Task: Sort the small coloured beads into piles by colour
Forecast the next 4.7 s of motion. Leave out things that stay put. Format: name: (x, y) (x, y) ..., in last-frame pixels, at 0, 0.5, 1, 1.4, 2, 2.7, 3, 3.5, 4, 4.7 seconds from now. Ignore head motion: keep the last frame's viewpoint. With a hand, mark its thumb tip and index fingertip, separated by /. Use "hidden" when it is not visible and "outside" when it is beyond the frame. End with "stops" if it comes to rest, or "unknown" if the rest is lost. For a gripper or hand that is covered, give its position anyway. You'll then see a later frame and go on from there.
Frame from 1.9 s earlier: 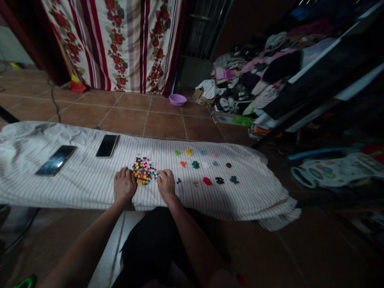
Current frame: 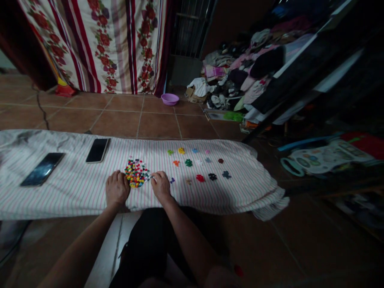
small grey bead: (151, 177) (158, 174) (190, 171) (229, 177) (230, 175) hidden hidden hidden hidden hidden
right hand: (154, 179)/(150, 176) (161, 177)/(158, 173) (192, 173)/(188, 169) (232, 180)/(230, 176) (233, 178)/(228, 174) (174, 178)/(170, 176) (154, 182)/(151, 180) (148, 182)/(146, 180) (155, 179)/(155, 175) unknown

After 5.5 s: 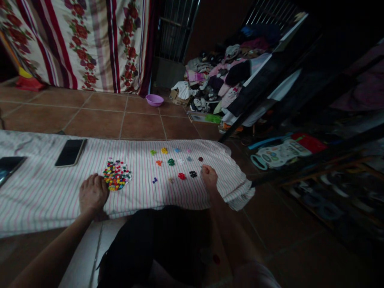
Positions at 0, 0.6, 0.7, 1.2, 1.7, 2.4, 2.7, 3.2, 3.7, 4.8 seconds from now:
small grey bead: hidden hidden hidden hidden (127, 173) (130, 171) (152, 170) (204, 177) hidden hidden
right hand: (205, 170)/(202, 167) (138, 179)/(134, 176) (133, 179)/(129, 175) (131, 176)/(129, 174) (129, 175)/(126, 174) (131, 174)/(130, 172) (154, 172)/(152, 171) (204, 178)/(203, 176) unknown

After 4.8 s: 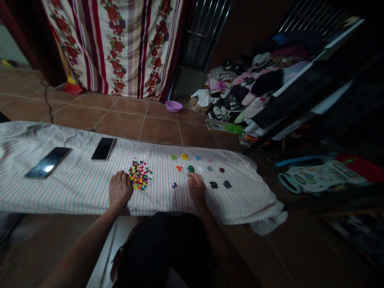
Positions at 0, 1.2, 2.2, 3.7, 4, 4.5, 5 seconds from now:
small black bead: hidden (146, 169) (216, 185) (217, 185) (217, 186) hidden hidden
right hand: (192, 179)/(187, 175) (148, 171)/(146, 169) (218, 186)/(215, 183) (219, 189)/(216, 183) (220, 190)/(218, 184) (221, 196)/(215, 188) (216, 205)/(212, 198)

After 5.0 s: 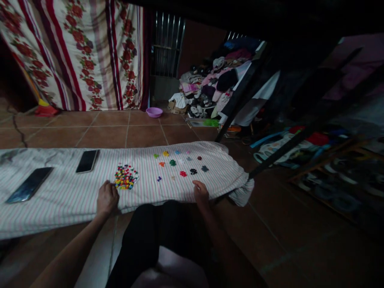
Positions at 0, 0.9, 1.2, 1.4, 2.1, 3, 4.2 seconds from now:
small brown bead: hidden hidden hidden hidden (124, 177) (149, 165) (200, 157)
left hand: (114, 189)/(115, 186) (126, 193)/(114, 181) (124, 193)/(116, 180) (124, 191)/(116, 180) (124, 191)/(116, 180) (122, 193)/(119, 181) (119, 192)/(118, 181)
right hand: (196, 187)/(192, 183) (138, 190)/(133, 189) (131, 186)/(127, 185) (130, 185)/(127, 184) (125, 180)/(124, 181) (151, 170)/(148, 168) (203, 161)/(201, 160)

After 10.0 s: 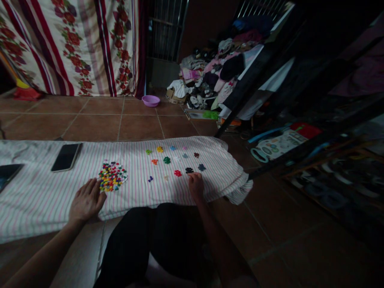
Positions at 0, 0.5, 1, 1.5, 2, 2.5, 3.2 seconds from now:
right hand: (192, 178)/(188, 176) (191, 180)/(186, 174) (185, 176)/(180, 172) (137, 179)/(131, 177) (123, 179)/(119, 179) stops

